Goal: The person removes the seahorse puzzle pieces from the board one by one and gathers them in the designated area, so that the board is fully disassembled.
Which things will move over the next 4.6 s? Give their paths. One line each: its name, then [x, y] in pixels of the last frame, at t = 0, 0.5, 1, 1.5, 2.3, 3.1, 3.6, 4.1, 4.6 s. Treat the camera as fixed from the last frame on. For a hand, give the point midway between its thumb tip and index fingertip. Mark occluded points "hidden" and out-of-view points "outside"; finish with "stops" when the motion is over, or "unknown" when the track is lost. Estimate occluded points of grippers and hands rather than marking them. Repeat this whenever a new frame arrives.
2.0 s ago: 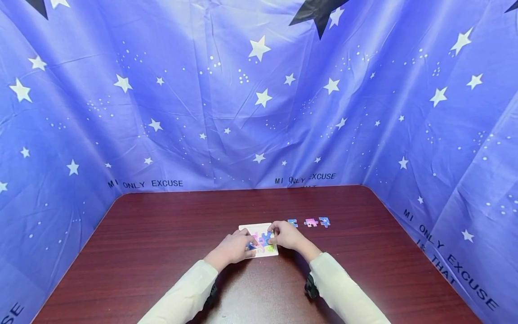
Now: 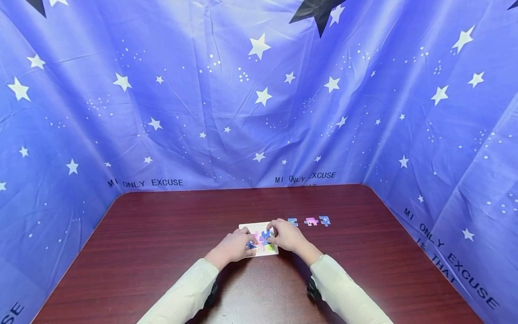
dark blue and pink puzzle piece: [265, 236] [266, 235] [266, 236] [269, 234] [278, 232] [291, 234] [298, 233] [305, 231] [314, 231]
right hand: [271, 236] [271, 236] [272, 236] [275, 234] [284, 234] [297, 235] [305, 235] [312, 233] [320, 231]

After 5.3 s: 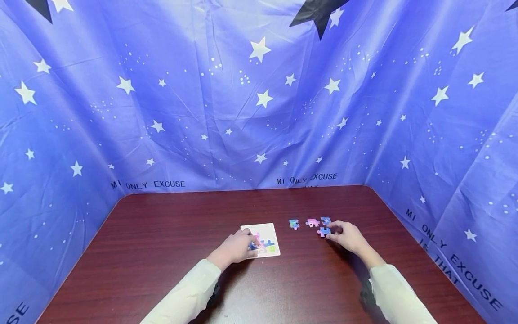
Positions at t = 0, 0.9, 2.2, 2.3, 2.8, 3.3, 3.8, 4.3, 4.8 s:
right hand: [332, 233] [339, 234] [337, 235] [337, 235] [338, 234] [338, 234] [338, 232] [331, 230] [319, 229]

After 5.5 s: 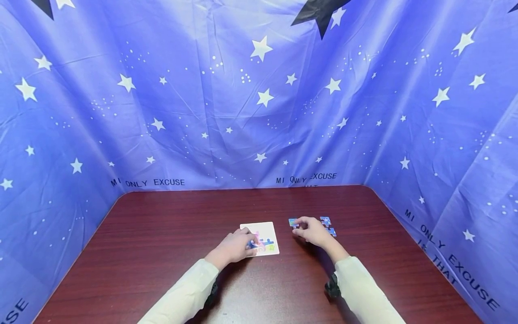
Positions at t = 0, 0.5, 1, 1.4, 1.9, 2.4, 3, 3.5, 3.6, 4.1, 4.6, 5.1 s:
left hand: [260, 251] [260, 251] [255, 249] [250, 245] stops
right hand: [297, 229] [286, 233] [276, 236] [270, 236] [265, 239] stops

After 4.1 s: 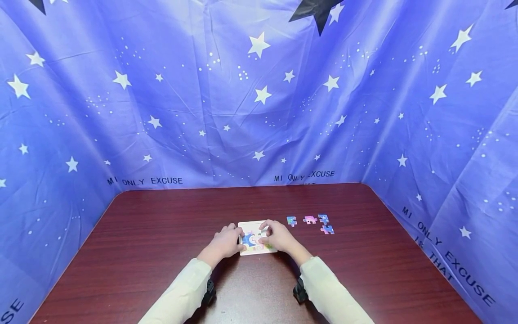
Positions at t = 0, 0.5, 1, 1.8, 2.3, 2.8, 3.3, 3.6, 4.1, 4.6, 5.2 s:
pink puzzle piece: [260, 235] [260, 235] [261, 234] [265, 233] [270, 232] [277, 230] [283, 230] [288, 230] [297, 229] [306, 230] [312, 230]
right hand: [263, 237] [264, 235] [264, 235] [270, 233] [277, 233] [284, 232] [290, 232] [295, 232] [305, 231] [313, 232] [319, 232]

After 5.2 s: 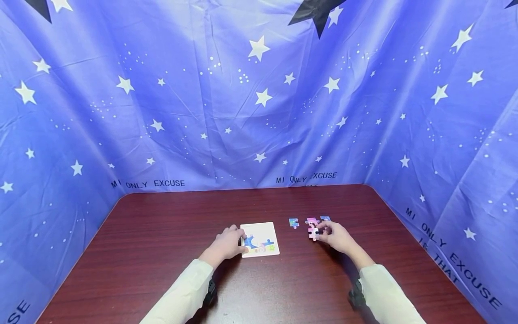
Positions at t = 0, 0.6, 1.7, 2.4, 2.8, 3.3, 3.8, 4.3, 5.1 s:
right hand: [321, 234] [323, 234] [322, 233] [322, 233] [322, 233] [322, 233] [318, 233] [307, 231] [289, 233]

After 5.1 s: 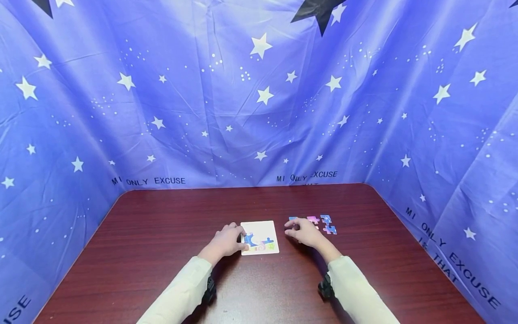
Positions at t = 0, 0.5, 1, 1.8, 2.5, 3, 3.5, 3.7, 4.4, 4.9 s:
right hand: [289, 231] [277, 233] [269, 235] [258, 238] [255, 238] [255, 238] [255, 237] [255, 237] [257, 236] [263, 235]

